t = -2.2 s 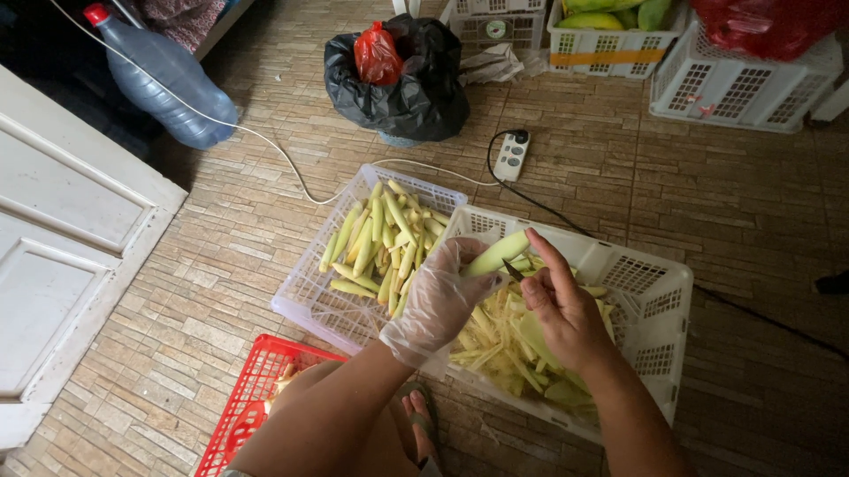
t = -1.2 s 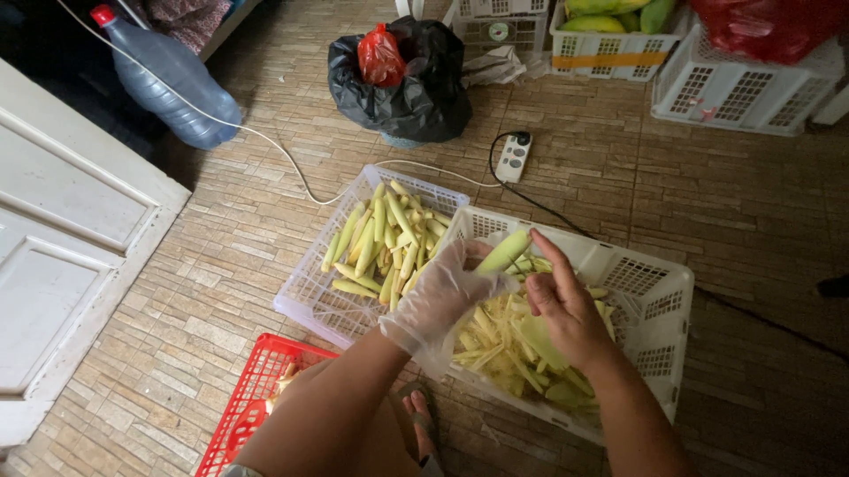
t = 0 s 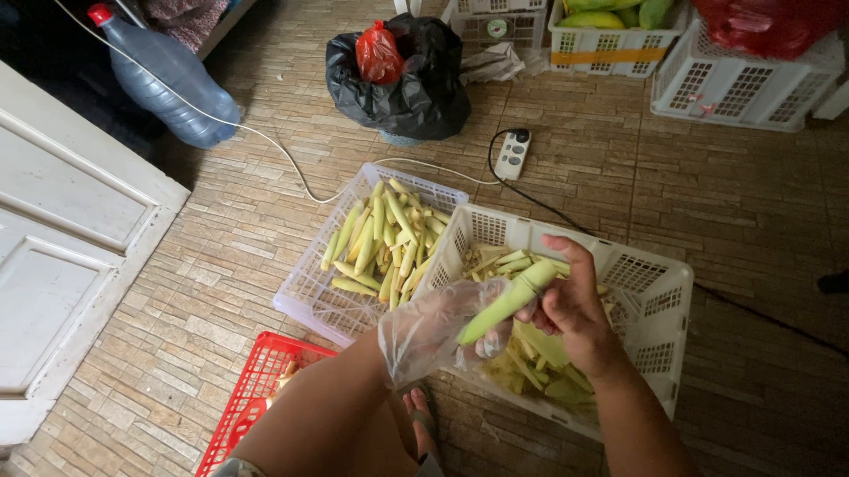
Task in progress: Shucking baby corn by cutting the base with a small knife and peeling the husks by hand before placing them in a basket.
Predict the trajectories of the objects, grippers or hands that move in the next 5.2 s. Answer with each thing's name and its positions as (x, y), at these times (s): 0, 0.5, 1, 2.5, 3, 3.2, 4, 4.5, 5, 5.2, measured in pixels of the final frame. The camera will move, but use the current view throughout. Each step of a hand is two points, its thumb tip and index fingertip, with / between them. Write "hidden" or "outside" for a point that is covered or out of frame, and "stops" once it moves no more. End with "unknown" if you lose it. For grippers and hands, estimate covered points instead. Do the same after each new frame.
baby corn ear, thick: (507, 302) (490, 252) (493, 247) (494, 270) (498, 276) (504, 278) (489, 292) (516, 273) (522, 267) (519, 264)
small knife: (537, 299) (513, 270) (514, 269) (529, 295) (548, 286) (544, 275) (552, 287) (562, 281) (578, 273) (577, 278)
left hand: (501, 294)/(517, 306) (485, 257)/(500, 252) (490, 266)/(501, 244) (487, 265)/(485, 257) (485, 283)/(505, 258) (493, 281)/(505, 261) (473, 290)/(490, 277) (473, 267)/(477, 259) (487, 284)/(483, 267) (491, 284)/(484, 265)
right hand: (552, 293)/(548, 244) (530, 275)/(511, 248) (530, 277)/(513, 249) (499, 294)/(510, 303) (523, 277)/(535, 290) (526, 274)/(542, 281) (538, 291)/(550, 270) (531, 287)/(520, 283) (549, 266)/(553, 255) (548, 267)/(544, 278)

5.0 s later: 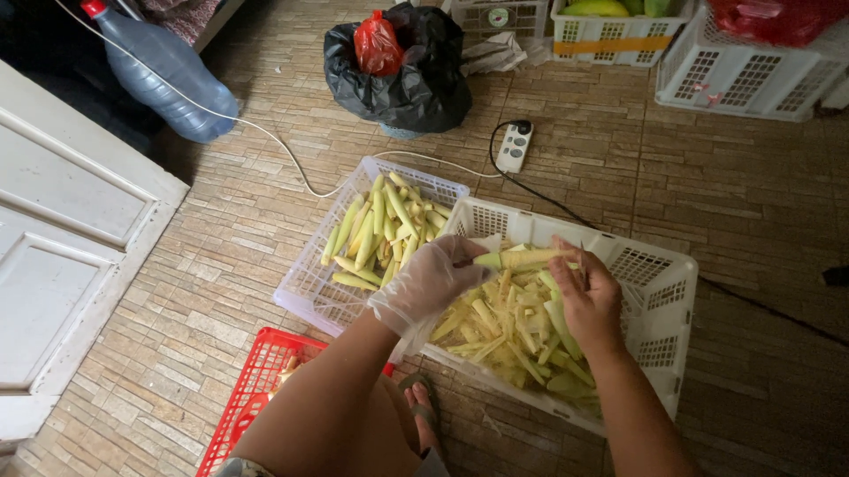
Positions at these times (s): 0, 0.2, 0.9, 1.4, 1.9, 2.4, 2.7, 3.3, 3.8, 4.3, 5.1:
baby corn ear, thick: (524, 258) (521, 256) (516, 264) (517, 252) (524, 255) (532, 258) (538, 262) (540, 260) (524, 246) (534, 253) (421, 229)
small knife: (581, 265) (580, 270) (586, 271) (588, 264) (597, 265) (589, 268) (582, 272) (547, 288) (561, 284) (568, 278) (584, 262)
left hand: (489, 276)/(485, 259) (493, 276)/(486, 256) (490, 274)/(488, 252) (492, 267)/(484, 261) (500, 273)/(494, 258) (499, 268)/(492, 267) (499, 266)/(495, 273) (500, 270)/(498, 267) (485, 248)/(480, 260) (492, 246)/(492, 271) (399, 229)/(385, 238)
right hand: (552, 257)/(556, 247) (550, 259)/(547, 270) (547, 265)/(552, 262) (552, 256)/(556, 257) (570, 254)/(566, 261) (558, 259)/(557, 261) (548, 269)/(562, 234) (516, 277)/(527, 295) (527, 273)/(537, 255) (529, 272)/(536, 267) (551, 259)/(556, 255)

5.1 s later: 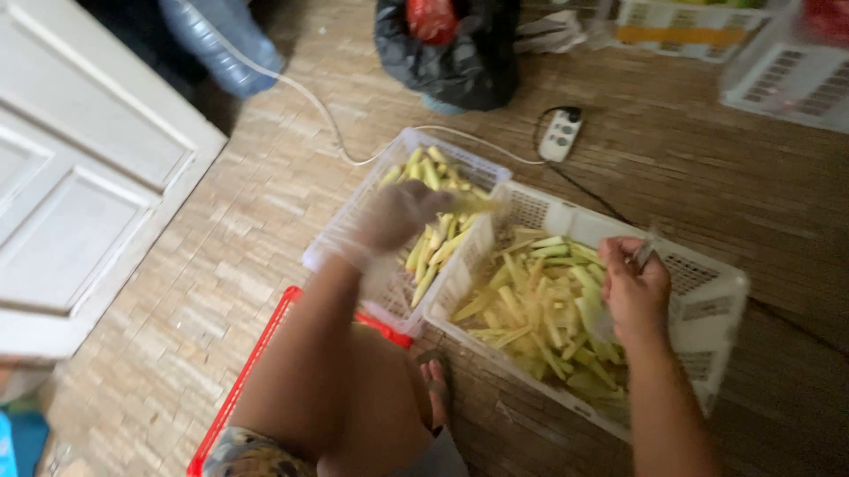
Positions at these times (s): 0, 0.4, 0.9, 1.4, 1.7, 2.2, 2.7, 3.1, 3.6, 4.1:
baby corn ear, thick: (471, 203) (303, 371) hidden hidden hidden hidden hidden hidden hidden hidden
small knife: (641, 256) (582, 317) (604, 321) (586, 296) (582, 271) (570, 265) (545, 254) (554, 245) (592, 244) (603, 245)
baby corn ear, slender: (424, 285) (424, 285) (422, 280) (408, 252) (405, 192) (521, 246) (526, 256) (515, 257) (535, 257) (536, 256)
left hand: (450, 199)/(431, 208) (291, 338)/(291, 345) (407, 299)/(404, 300) (404, 256)/(402, 254) (375, 177)/(396, 163) (514, 271)/(517, 250) (517, 280)/(515, 254) (525, 275)/(520, 251) (532, 282)/(545, 247) (543, 291)/(539, 258)
right hand: (605, 248)/(609, 244) (563, 322)/(578, 334) (586, 326)/(586, 326) (569, 299)/(564, 295) (562, 282)/(552, 267) (586, 282)/(572, 229) (557, 275)/(550, 239) (569, 248)/(560, 241) (535, 263)/(559, 259) (547, 266)/(559, 263)

